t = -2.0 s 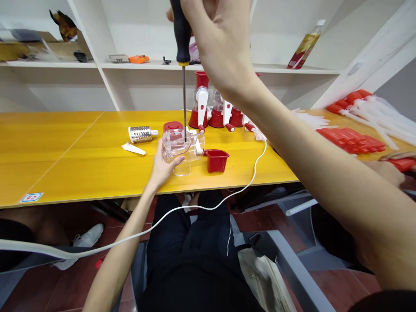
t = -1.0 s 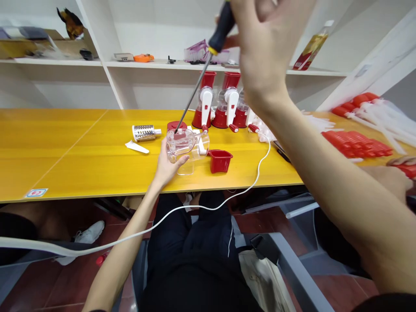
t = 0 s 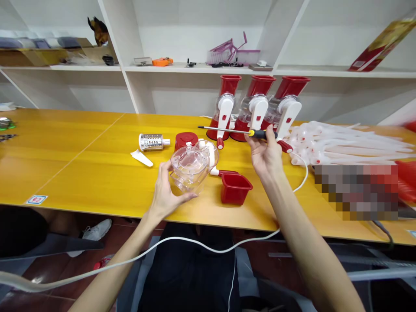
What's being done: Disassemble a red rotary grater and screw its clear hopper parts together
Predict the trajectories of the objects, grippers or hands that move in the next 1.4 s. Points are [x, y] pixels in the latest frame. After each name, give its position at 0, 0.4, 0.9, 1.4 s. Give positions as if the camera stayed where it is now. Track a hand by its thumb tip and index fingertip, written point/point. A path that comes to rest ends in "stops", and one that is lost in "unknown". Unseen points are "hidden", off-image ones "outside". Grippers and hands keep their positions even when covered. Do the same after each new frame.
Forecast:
black and yellow screwdriver: [242, 132] [239, 141] [240, 143] [240, 146]
clear plastic hopper body: [193, 169] [194, 169] [198, 166] [199, 163]
left hand: [198, 194]/[177, 159] [200, 194]/[178, 157] [184, 179]/[178, 152] [193, 180]/[199, 145]
right hand: [272, 122]/[263, 128] [267, 127]/[253, 134] [266, 128]/[255, 138] [264, 128]/[255, 138]

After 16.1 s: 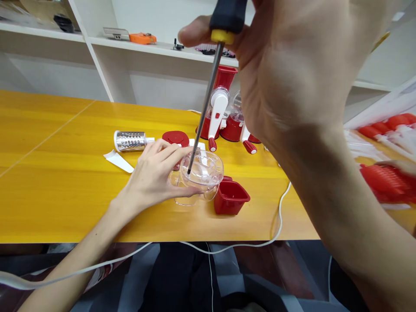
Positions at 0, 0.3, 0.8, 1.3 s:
black and yellow screwdriver: [217, 59] [230, 63] [229, 56] [255, 68]
clear plastic hopper body: [192, 187] [194, 187] [192, 187] [174, 171]
left hand: [201, 188]/[195, 151] [201, 189]/[195, 151] [193, 194]/[187, 142] [182, 176]/[177, 136]

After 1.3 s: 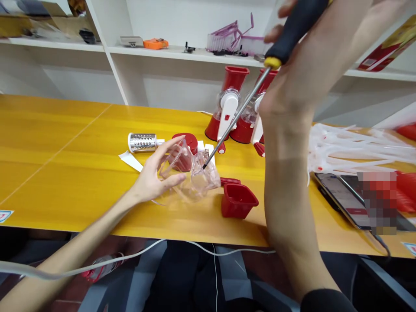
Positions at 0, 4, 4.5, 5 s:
black and yellow screwdriver: [265, 73] hidden [236, 94] [237, 94]

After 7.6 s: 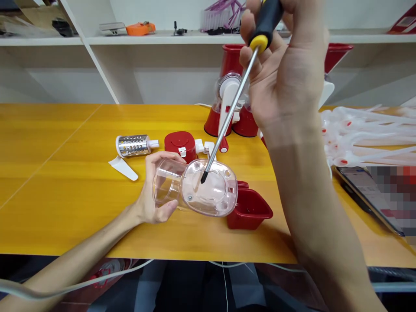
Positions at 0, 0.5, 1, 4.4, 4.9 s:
black and yellow screwdriver: [252, 62] [259, 59] [309, 60] hidden [374, 162]
clear plastic hopper body: [177, 185] [182, 190] [190, 193] [197, 204] [191, 205]
clear oval base piece: [209, 187] [210, 188] [211, 187] [220, 177] [255, 189]
left hand: [185, 207]/[174, 160] [183, 205]/[182, 158] [211, 207]/[197, 159] [230, 211]/[218, 153] [266, 222]/[248, 163]

